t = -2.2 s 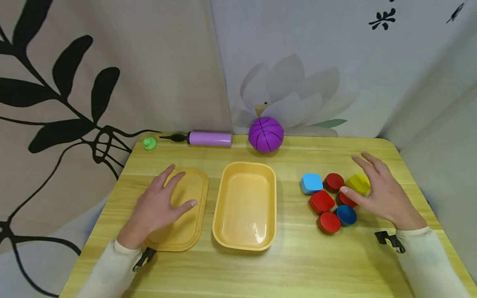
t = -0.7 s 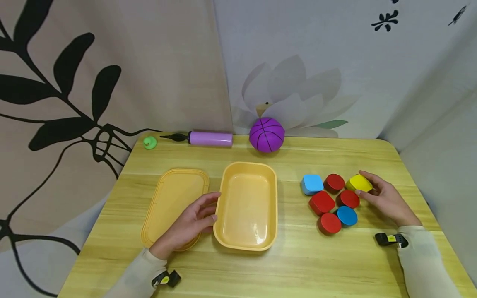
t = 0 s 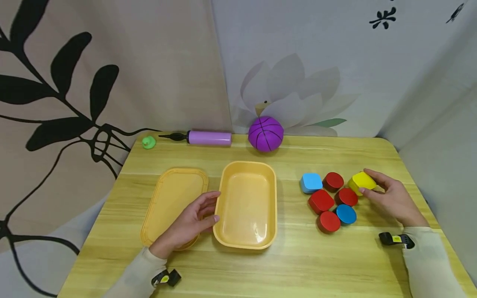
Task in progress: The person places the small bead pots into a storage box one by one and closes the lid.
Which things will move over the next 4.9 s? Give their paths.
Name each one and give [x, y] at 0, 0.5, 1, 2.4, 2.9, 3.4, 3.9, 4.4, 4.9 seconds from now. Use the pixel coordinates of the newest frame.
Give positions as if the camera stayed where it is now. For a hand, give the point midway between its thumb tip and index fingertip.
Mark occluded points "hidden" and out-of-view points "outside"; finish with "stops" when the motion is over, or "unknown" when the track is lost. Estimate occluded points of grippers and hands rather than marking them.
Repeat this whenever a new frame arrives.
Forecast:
yellow square bead pot: [362, 183] [351, 177] [325, 174] [240, 210] [230, 228] stops
right hand: [357, 178] [346, 174] [318, 171] [232, 209] [223, 229] [221, 229] [231, 213] [262, 196] [305, 179]

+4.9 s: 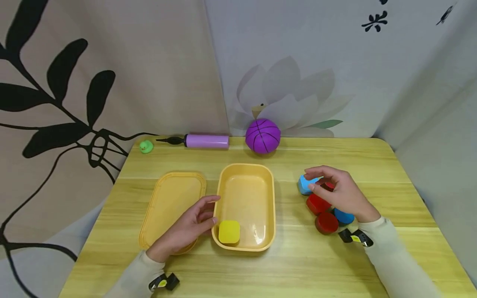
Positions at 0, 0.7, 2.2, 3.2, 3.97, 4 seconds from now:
red round bead pot: [329, 185] [329, 185] [337, 178] [294, 185] [251, 209] [251, 212]
right hand: [302, 180] [329, 172] [332, 175] [289, 183] [245, 208] [244, 210]

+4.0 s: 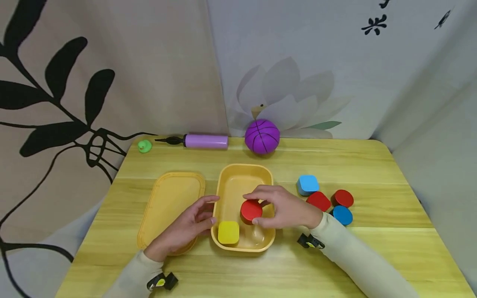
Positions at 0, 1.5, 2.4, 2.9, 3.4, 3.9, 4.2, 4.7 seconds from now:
red round bead pot: [251, 212] [250, 237] stops
right hand: [244, 210] [243, 230] [299, 190] [334, 186] [343, 197] [341, 198] [338, 196] [341, 191]

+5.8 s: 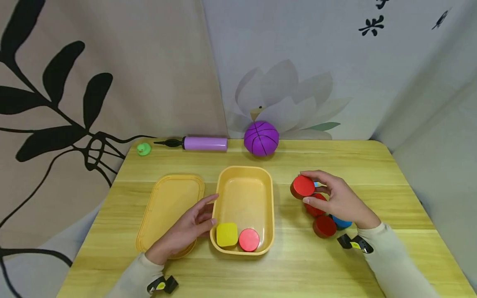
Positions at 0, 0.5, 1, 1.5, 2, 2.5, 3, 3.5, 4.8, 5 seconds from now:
red round bead pot: [303, 187] [268, 188] [243, 194] [231, 206] [228, 211] stops
right hand: [297, 187] [263, 188] [238, 192] [227, 203] [224, 209] [224, 206] [238, 198] [274, 189] [330, 210] [330, 213]

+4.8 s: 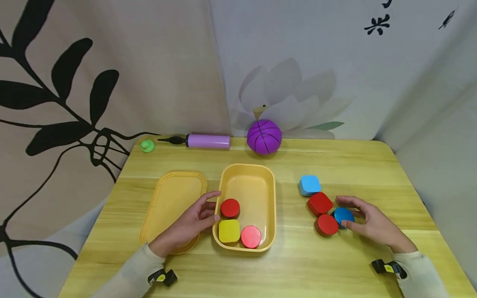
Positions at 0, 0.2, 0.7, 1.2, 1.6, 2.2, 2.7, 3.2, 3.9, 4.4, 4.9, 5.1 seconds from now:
blue round bead pot: [344, 217] [343, 217] [344, 215] [352, 203] [339, 189] [298, 182] [270, 191] [255, 206] [250, 215] stops
right hand: [332, 209] [332, 212] [334, 214] [343, 200] [331, 188] [290, 183] [262, 191] [248, 205] [244, 215] [244, 214] [250, 206] [257, 203]

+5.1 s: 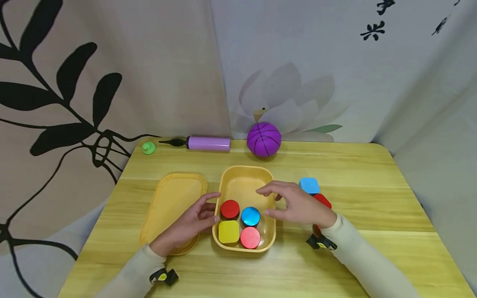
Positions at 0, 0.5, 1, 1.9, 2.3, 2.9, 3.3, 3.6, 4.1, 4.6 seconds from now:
red round bead pot: [317, 229] [317, 229] [317, 229] [325, 221] [325, 220] [324, 216] [318, 200] [307, 192] [274, 185] [248, 181]
right hand: [257, 203] [285, 195] [313, 198] [321, 224] [318, 226] [319, 221] [314, 207] [303, 198] [269, 189] [244, 183]

